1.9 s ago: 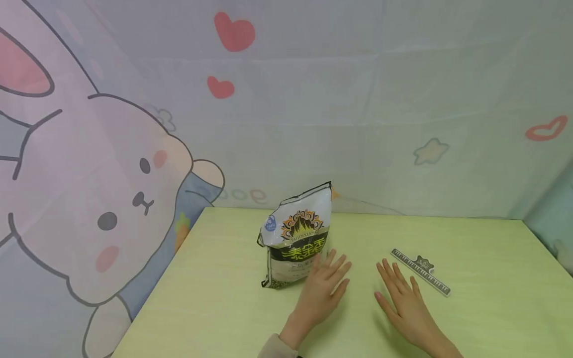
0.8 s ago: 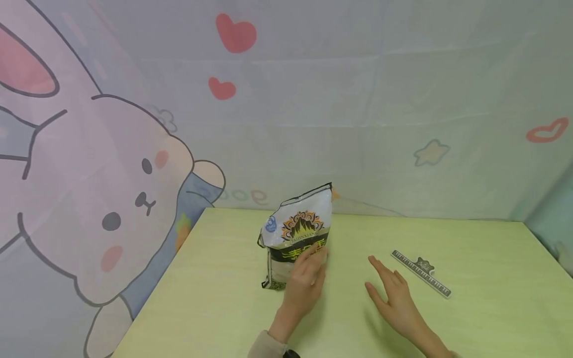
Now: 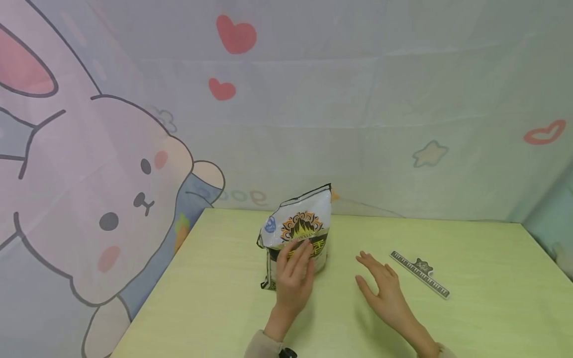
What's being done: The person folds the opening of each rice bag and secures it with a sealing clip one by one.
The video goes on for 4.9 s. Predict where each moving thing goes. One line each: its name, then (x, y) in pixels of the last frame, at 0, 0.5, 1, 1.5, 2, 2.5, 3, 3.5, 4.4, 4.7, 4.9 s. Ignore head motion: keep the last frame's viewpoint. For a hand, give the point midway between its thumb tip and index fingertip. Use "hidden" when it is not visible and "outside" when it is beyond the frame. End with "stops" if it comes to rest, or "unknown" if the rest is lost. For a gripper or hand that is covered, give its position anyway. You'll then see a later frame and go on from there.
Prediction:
left hand: (309, 247) (298, 241) (285, 239) (277, 237) (269, 233) stops
right hand: (351, 262) (344, 257) (338, 255) (333, 252) (327, 247) (318, 239) (312, 236) (307, 233) (293, 217) (288, 214) (289, 211)

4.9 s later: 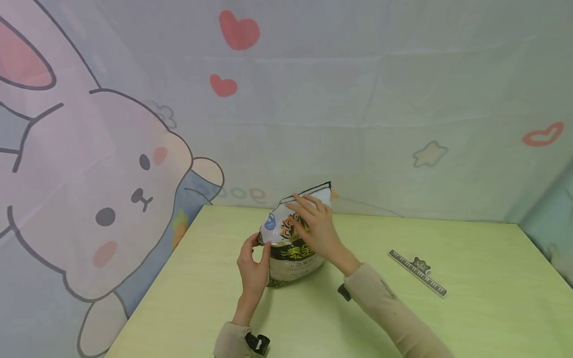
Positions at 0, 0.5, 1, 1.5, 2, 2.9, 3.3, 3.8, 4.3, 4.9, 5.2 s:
right hand: (287, 210) (284, 206) (280, 208) (275, 207) (274, 207) stops

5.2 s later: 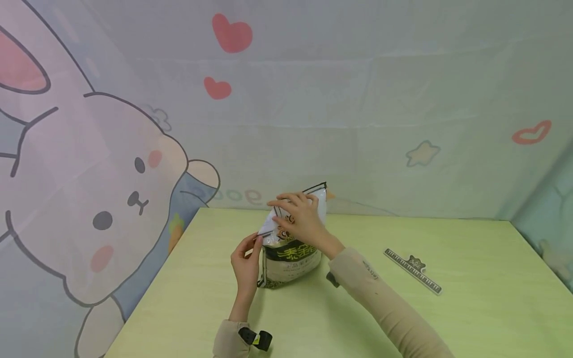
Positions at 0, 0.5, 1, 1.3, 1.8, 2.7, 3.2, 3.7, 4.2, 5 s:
right hand: (270, 209) (273, 209) (274, 207) (274, 208) (276, 204) (276, 207) (279, 209) (286, 216) (294, 223) (307, 236)

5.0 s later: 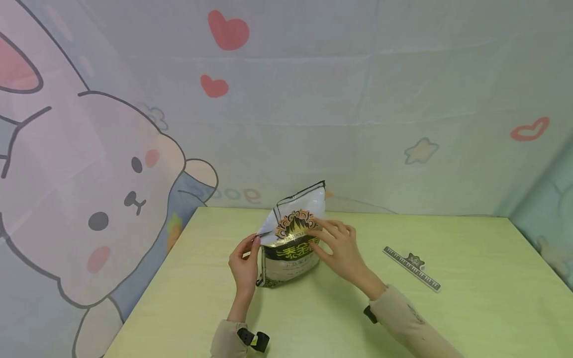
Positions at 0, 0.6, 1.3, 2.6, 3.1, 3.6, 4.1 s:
right hand: (306, 235) (318, 243) (332, 251) (371, 251) (382, 253) (392, 255) (400, 257)

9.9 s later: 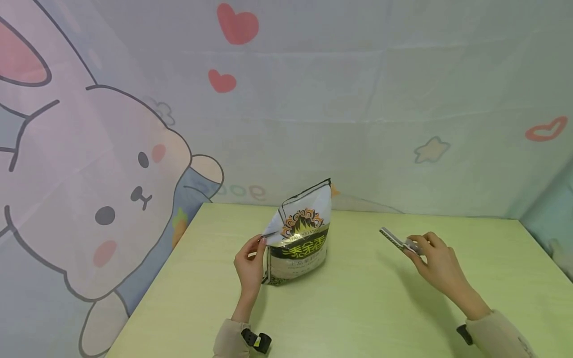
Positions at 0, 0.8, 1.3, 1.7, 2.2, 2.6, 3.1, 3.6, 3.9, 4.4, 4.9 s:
long piano-key sealing clip: (406, 248) (399, 240) (392, 231) (385, 227) (377, 222) (369, 215) (361, 209) (354, 203) (346, 197) (332, 192) (318, 192)
right hand: (398, 243) (393, 234) (387, 227) (380, 222) (371, 215) (364, 211) (355, 204) (350, 198) (343, 193) (328, 188) (315, 189)

